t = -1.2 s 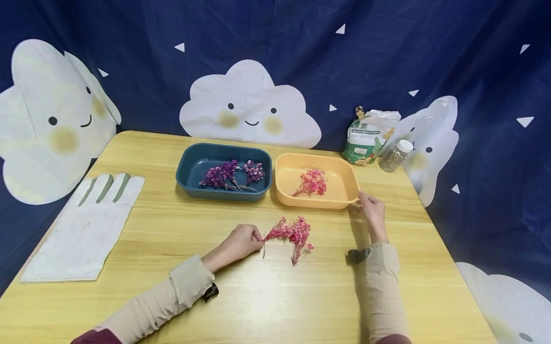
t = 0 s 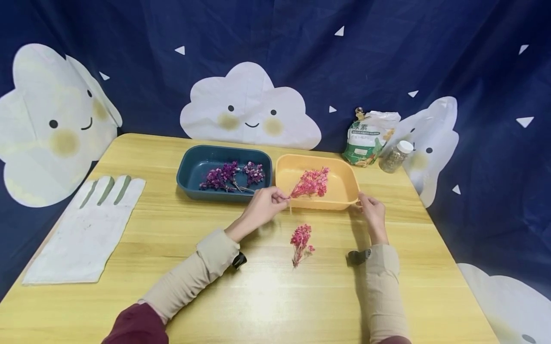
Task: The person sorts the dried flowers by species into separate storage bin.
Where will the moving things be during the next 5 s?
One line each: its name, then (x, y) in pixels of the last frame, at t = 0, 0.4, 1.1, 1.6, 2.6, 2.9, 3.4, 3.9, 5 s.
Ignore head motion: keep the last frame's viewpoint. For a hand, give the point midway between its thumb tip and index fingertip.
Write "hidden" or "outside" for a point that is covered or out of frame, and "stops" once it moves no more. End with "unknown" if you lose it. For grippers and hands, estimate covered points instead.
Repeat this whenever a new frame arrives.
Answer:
slender pink dried flower sprig: (307, 184) (307, 173) (304, 171) (294, 178) stops
bushy pink dried flower sprig: (300, 241) (300, 241) (300, 241) (300, 241) (300, 241) (300, 241) (300, 239) (304, 234) (309, 192)
left hand: (287, 203) (290, 187) (287, 185) (286, 187) (291, 216) (291, 241) (291, 261) (291, 254) (298, 218)

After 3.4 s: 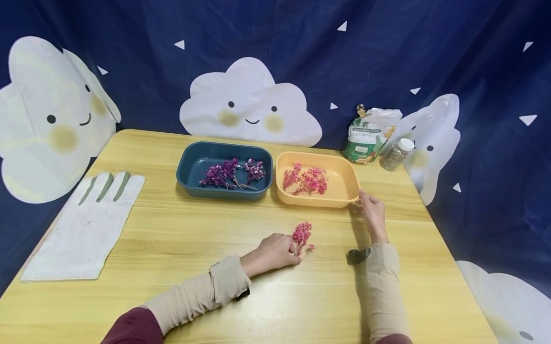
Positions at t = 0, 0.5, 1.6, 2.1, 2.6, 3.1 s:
bushy pink dried flower sprig: (301, 237) (305, 232) (310, 190) (307, 176) (311, 171) (307, 176)
left hand: (292, 259) (292, 252) (299, 216) (301, 200) (302, 186) (300, 185)

